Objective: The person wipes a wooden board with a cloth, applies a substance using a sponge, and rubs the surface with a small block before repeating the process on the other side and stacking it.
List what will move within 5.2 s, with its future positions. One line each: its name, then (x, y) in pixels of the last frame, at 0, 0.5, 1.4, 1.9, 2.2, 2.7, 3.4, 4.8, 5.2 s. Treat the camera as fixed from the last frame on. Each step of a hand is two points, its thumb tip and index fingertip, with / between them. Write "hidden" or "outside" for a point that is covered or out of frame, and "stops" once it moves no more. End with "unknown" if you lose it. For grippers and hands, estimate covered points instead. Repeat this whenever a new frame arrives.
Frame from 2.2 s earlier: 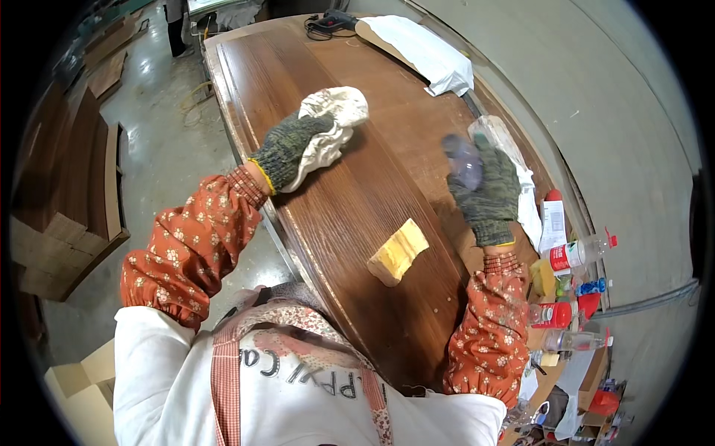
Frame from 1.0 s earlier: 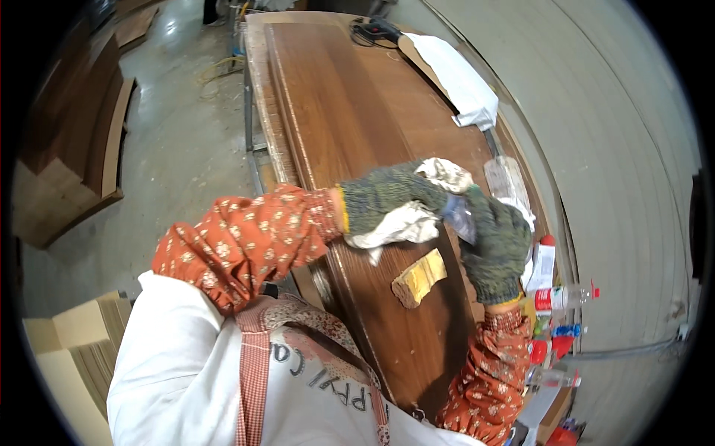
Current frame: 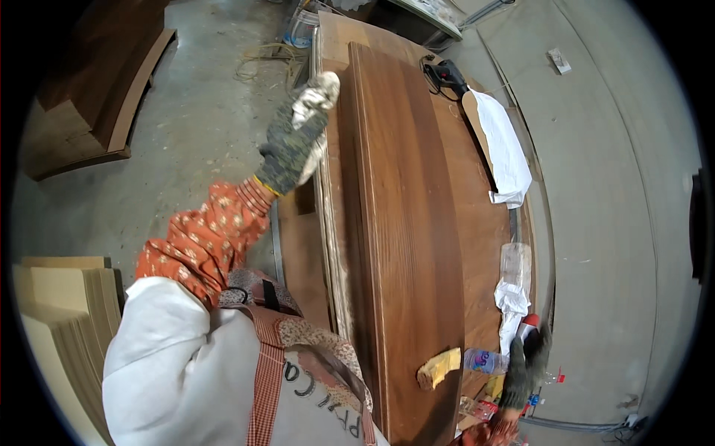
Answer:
white wiping cloth: (315, 111) (349, 144) (345, 99) (352, 116) (345, 58) (336, 59) (341, 78) (373, 155) (390, 364)
long brown wooden board: (408, 245) (408, 245) (404, 132) (399, 139) (399, 138) (397, 133) (387, 134) (409, 276) (423, 295)
left hand: (324, 118)/(321, 93) (353, 169)/(360, 131) (341, 103)/(349, 88) (339, 113)/(350, 98) (349, 92)/(355, 74) (340, 70)/(346, 53) (340, 93)/(348, 83) (366, 167)/(373, 148) (381, 359)/(391, 349)
right hand: (516, 340)/(543, 323) (426, 151)/(443, 155) (431, 162)/(447, 159) (428, 160)/(444, 157) (427, 158)/(445, 155) (425, 160)/(445, 156) (420, 157)/(440, 154) (499, 357)/(510, 345) (456, 373)/(465, 362)

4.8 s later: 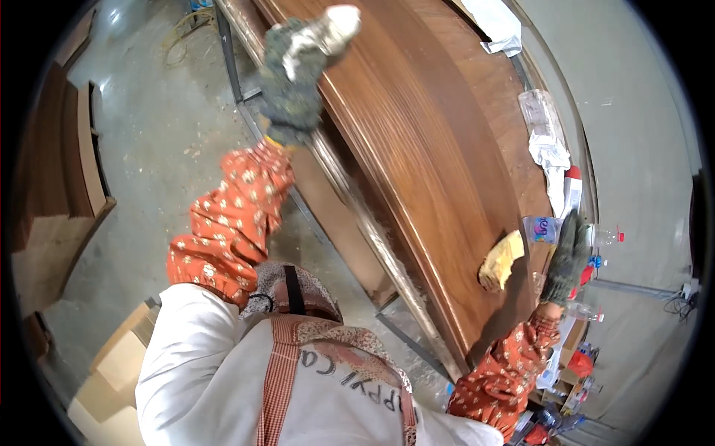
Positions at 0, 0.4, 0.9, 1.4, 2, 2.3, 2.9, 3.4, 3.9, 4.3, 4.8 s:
white wiping cloth: (318, 39) (447, 266) (454, 290) (343, 138) (455, 321) (480, 364) (475, 374) (477, 403) (395, 185) (431, 97) (486, 309)
stained yellow sponge block: (500, 261) (500, 261) (500, 261) (500, 261) (500, 261) (500, 261) (500, 261) (500, 261) (500, 261) (506, 247) (557, 301)
long brown wooden board: (430, 156) (452, 169) (446, 174) (458, 221) (474, 280) (481, 288) (481, 295) (469, 272) (474, 245) (448, 202) (448, 202)
left hand: (317, 55)/(315, 32) (435, 263)/(442, 248) (450, 304)/(456, 293) (380, 164)/(363, 136) (448, 332)/(448, 319) (470, 375)/(477, 362) (462, 381)/(471, 371) (467, 424)/(476, 420) (385, 217)/(387, 181) (438, 111)/(428, 91) (488, 330)/(508, 332)
right hand: (561, 223)/(569, 207) (520, 251)/(525, 236) (517, 245)/(521, 229) (518, 299)/(529, 279) (513, 326)/(526, 306) (512, 328)/(528, 307) (518, 325)/(532, 301) (512, 322)/(527, 301) (523, 302)/(544, 280) (486, 237)/(519, 205) (556, 293)/(560, 289)

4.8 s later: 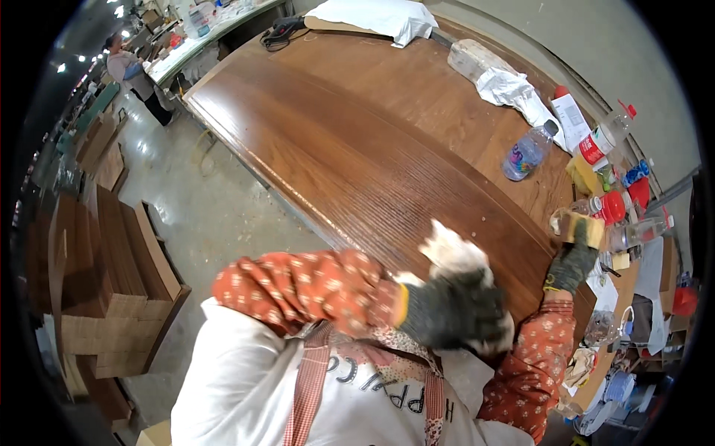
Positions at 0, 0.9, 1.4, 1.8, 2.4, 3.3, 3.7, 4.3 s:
white wiping cloth: (456, 268) (275, 108) (310, 154) (291, 63) (465, 255) (289, 112) (308, 109) (285, 118)
stained yellow sponge block: (582, 230) (572, 233) (562, 245) (525, 288) (559, 373) (582, 293) (582, 293) hidden
left hand: (474, 293)/(501, 289) (295, 106)/(305, 107) (310, 154)/(323, 146) (298, 62)/(301, 64) (444, 300)/(481, 318) (300, 112)/(302, 104) (318, 108)/(313, 107) (324, 105)/(321, 95)
right hand: (578, 220)/(586, 215) (571, 232)/(579, 222) (562, 244)/(571, 240) (529, 293)/(536, 289) (553, 376)/(565, 369) (563, 337)/(565, 337) (561, 343)/(560, 339) (578, 323)/(586, 312)

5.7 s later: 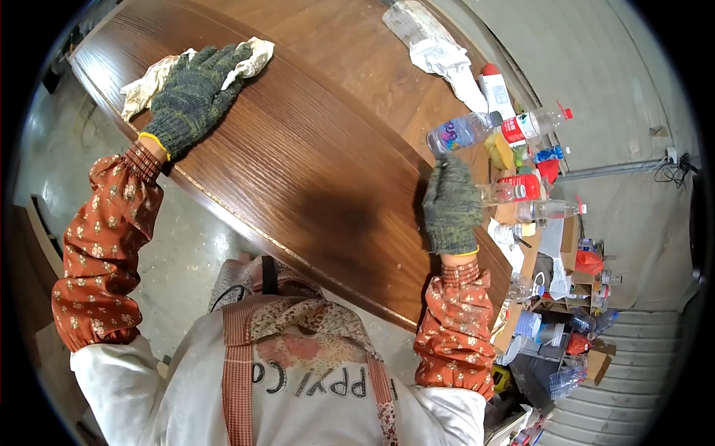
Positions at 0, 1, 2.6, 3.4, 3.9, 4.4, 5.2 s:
white wiping cloth: (199, 74) (204, 71) (201, 72) (236, 68) (173, 40) (191, 40) (199, 27)
thin metal scraper blade: hidden (385, 155) (370, 141) (452, 155) (298, 98) (271, 42) (404, 161)
left hand: (234, 79)/(246, 50) (233, 77)/(245, 47) (237, 78)/(248, 48) (272, 91)/(277, 70) (219, 18)/(221, 17) (227, 27)/(224, 21) (238, 14)/(227, 12)
right hand: (437, 172)/(442, 159) (396, 187)/(397, 160) (383, 164)/(381, 157) (450, 175)/(456, 160) (323, 122)/(317, 94) (268, 63)/(271, 50) (400, 187)/(404, 180)

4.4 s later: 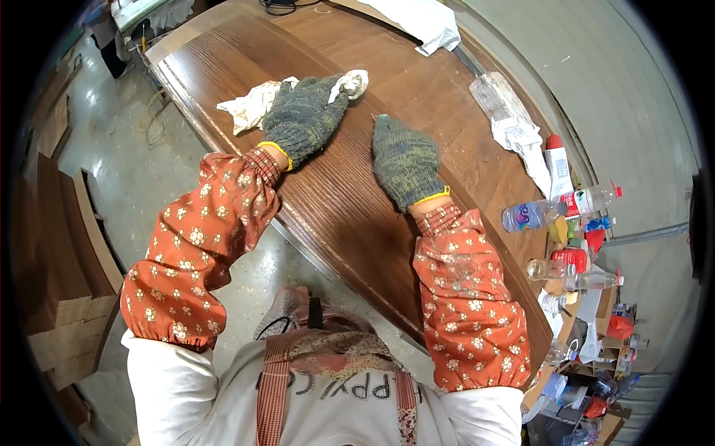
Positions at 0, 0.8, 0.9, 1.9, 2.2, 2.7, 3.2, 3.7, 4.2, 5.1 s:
white wiping cloth: (290, 98) (314, 97) (313, 97) (519, 314) (516, 311) (513, 307) (515, 352) (524, 331) (486, 305) (483, 294)
small clear bottle with white cap: (549, 269) (549, 269) (549, 269) (549, 269) (549, 269) (549, 269) (549, 269) (549, 269) (549, 269) (568, 335)
thin metal scraper blade: (374, 118) (495, 258) (522, 297) (527, 379) (528, 382) (529, 381) (539, 368) (546, 357) (538, 366) (538, 366)
left hand: (333, 95)/(324, 83) (360, 97)/(335, 79) (364, 97)/(333, 81) (519, 321)/(527, 303) (516, 318)/(525, 299) (515, 314)/(523, 295) (509, 371)/(525, 368) (520, 345)/(534, 327) (506, 304)/(494, 276) (495, 296)/(491, 272)
right hand: (372, 141)/(372, 125) (474, 265)/(477, 259) (502, 301)/(505, 296) (510, 388)/(521, 377) (512, 390)/(522, 382) (513, 387)/(525, 378) (523, 381)/(531, 370) (525, 365)/(533, 356) (543, 322)/(559, 305) (557, 326)/(570, 313)

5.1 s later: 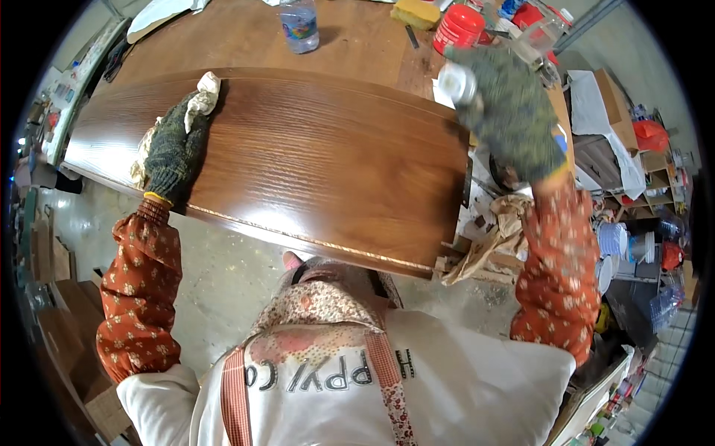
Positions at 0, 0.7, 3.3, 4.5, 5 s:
white wiping cloth: (181, 123) (199, 132) (145, 131) (166, 201) (177, 202)
small clear bottle with white cap: (467, 89) (424, 198) (419, 66) (357, 40) (357, 40)
left hand: (198, 113)/(198, 98) (228, 129)/(236, 106) (165, 137)/(169, 110) (196, 226)/(192, 186) (192, 219)/(182, 191)
right hand: (449, 96)/(442, 57) (436, 185)/(435, 174) (435, 70)/(447, 67) (438, 153)/(439, 126) (419, 234)/(415, 198)

